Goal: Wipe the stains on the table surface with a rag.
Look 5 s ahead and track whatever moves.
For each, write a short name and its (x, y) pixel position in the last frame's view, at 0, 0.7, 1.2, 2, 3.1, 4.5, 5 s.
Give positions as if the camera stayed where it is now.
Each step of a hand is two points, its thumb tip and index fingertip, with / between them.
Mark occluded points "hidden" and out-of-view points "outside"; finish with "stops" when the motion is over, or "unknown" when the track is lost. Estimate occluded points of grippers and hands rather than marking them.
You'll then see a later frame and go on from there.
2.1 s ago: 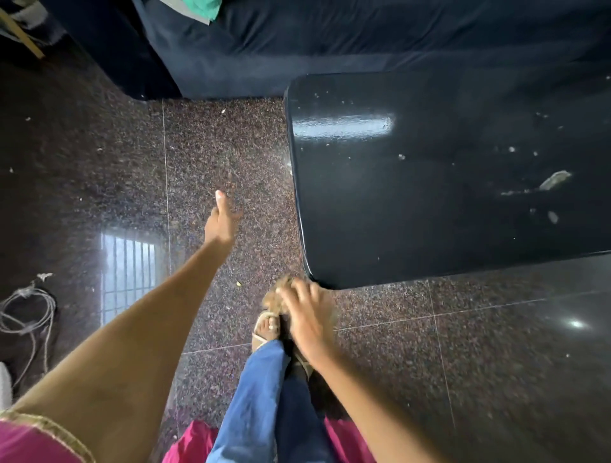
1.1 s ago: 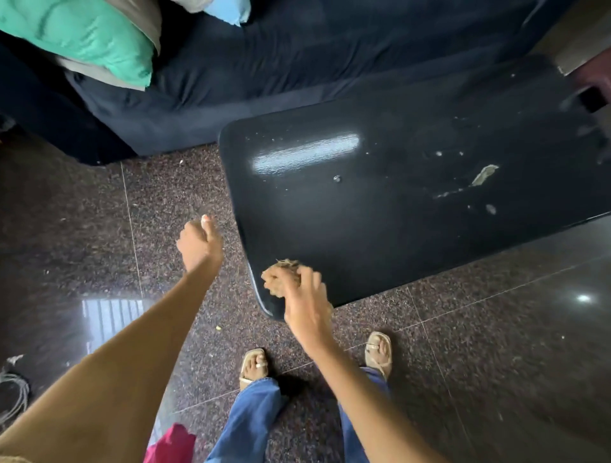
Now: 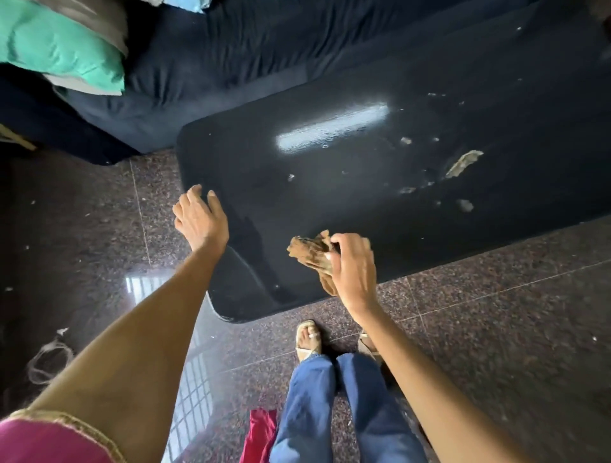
brown striped rag: (313, 256) (182, 307) (375, 230) (456, 193) (549, 164) (429, 123) (511, 33)
left hand: (207, 193)/(197, 188) (149, 226)/(144, 227) (246, 178)/(235, 175) (362, 137)/(343, 138) (389, 106)/(373, 110) (362, 63)/(347, 70) (372, 66)/(357, 73)
right hand: (330, 255)/(334, 243) (209, 309)/(201, 296) (367, 255)/(384, 232) (472, 203)/(454, 199) (560, 200)/(546, 170) (454, 136)/(437, 140) (518, 59)/(505, 38)

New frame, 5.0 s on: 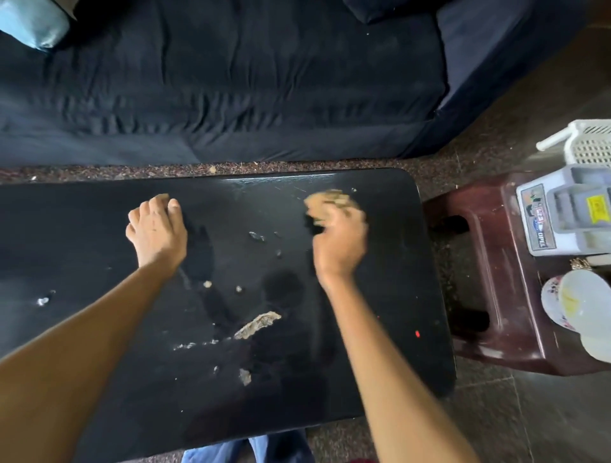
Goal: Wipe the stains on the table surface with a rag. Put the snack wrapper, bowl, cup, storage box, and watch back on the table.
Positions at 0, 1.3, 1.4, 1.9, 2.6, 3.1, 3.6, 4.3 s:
brown striped rag: (329, 205) (303, 256) (365, 259) (221, 324) (375, 208) (432, 270) (414, 286) (453, 368)
left hand: (168, 202)/(165, 197) (141, 213)/(138, 213) (179, 219)/(177, 216) (218, 226)/(213, 220) (290, 210)/(282, 204) (297, 221)/(288, 214) (275, 273)/(268, 260) (392, 329)/(383, 302)
right hand: (331, 233)/(325, 208) (315, 290)/(303, 269) (369, 304)/(364, 271) (246, 354)/(239, 349) (378, 230)/(366, 211) (427, 299)/(423, 273) (401, 307)/(403, 287) (465, 376)/(465, 358)

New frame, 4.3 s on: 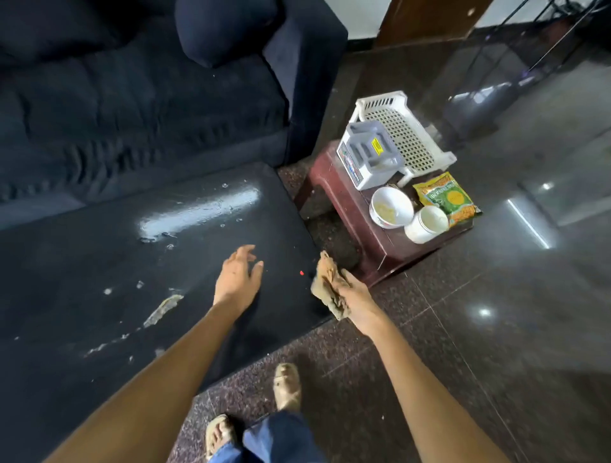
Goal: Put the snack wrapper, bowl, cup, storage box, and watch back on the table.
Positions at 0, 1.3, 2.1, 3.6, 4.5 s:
brown striped rag: (328, 285) (427, 133) (409, 152) (417, 153) (417, 153)
green and yellow snack packets: (448, 199) (448, 199) (448, 199) (479, 203) (264, 241)
left hand: (260, 263)/(252, 249) (394, 109)/(385, 104) (404, 120)/(403, 123) (472, 198)/(459, 194) (264, 229)/(229, 226)
right hand: (333, 284)/(332, 273) (440, 117)/(440, 111) (431, 143)/(431, 135) (477, 204)/(472, 201) (267, 253)/(265, 240)

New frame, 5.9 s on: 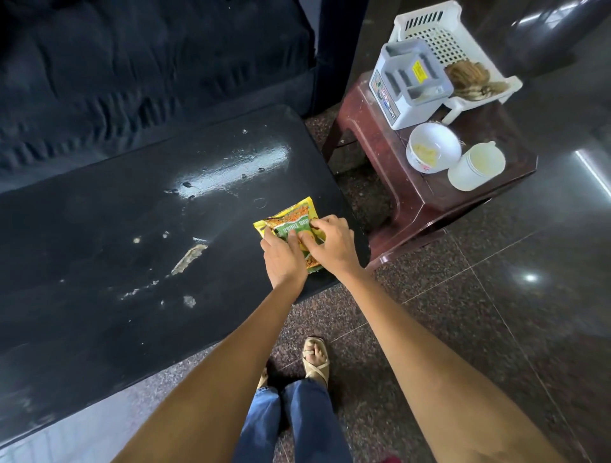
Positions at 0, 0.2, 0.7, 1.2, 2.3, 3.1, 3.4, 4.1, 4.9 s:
green and yellow snack packets: (290, 227) (289, 228) (305, 244) stops
white bowl: (433, 148) (433, 148) (433, 148) (433, 148) (262, 144) (184, 172) (184, 176) (157, 193) (175, 174)
white cup: (476, 166) (476, 166) (476, 166) (476, 166) (348, 138) (258, 144) stops
left hand: (289, 230)/(265, 225) (289, 226)/(269, 228) (289, 205)/(270, 191) (425, 170)/(396, 138) (289, 165)/(239, 115) (211, 183)/(157, 154) (211, 187)/(156, 159) (186, 202)/(129, 178) (234, 176)/(215, 153)
right hand: (301, 232)/(310, 223) (302, 225)/(313, 215) (341, 192)/(347, 190) (459, 162)/(518, 147) (328, 151)/(366, 105) (244, 160)/(268, 113) (243, 163)/(268, 106) (211, 180)/(234, 142) (267, 159)/(292, 128)

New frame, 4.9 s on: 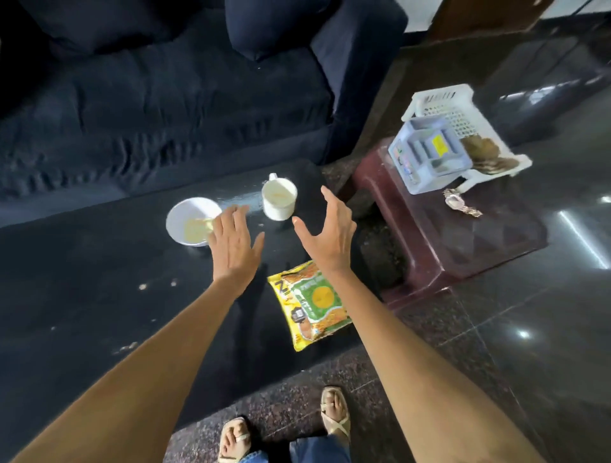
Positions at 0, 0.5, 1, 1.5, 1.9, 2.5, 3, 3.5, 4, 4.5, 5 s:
grey compartment storage box: (429, 153) (429, 153) (432, 151) (418, 148) (223, 139) outside outside outside stops
rose gold wristwatch: (459, 203) (459, 203) (455, 201) (463, 199) (335, 194) (194, 311) (157, 287) (165, 320) (202, 322) (246, 313) (252, 312)
left hand: (259, 230)/(242, 206) (390, 188)/(375, 176) (446, 177)/(437, 159) (421, 183)/(411, 181) (253, 191)/(240, 188) (4, 355)/(2, 355) outside (138, 304)/(159, 319) (173, 300)/(168, 299) (226, 289)/(227, 287) (229, 281)/(229, 271)
right hand: (295, 218)/(322, 189) (457, 201)/(465, 191) (464, 206)/(466, 205) (467, 211)/(465, 213) (343, 207)/(340, 222) (196, 328)/(189, 336) (159, 305)/(153, 316) (153, 335)/(149, 341) (212, 349)/(208, 353) (256, 345)/(259, 356) (253, 345)/(275, 356)

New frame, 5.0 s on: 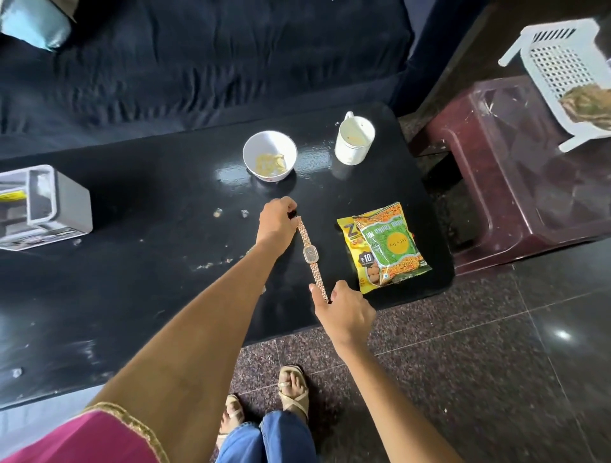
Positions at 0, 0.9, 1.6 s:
grey compartment storage box: (40, 207) (40, 207) outside
rose gold wristwatch: (310, 254) (329, 242) (329, 242)
left hand: (294, 218)/(293, 210) outside outside
right hand: (316, 281)/(335, 295) (51, 200)/(68, 198) (9, 186)/(15, 179)

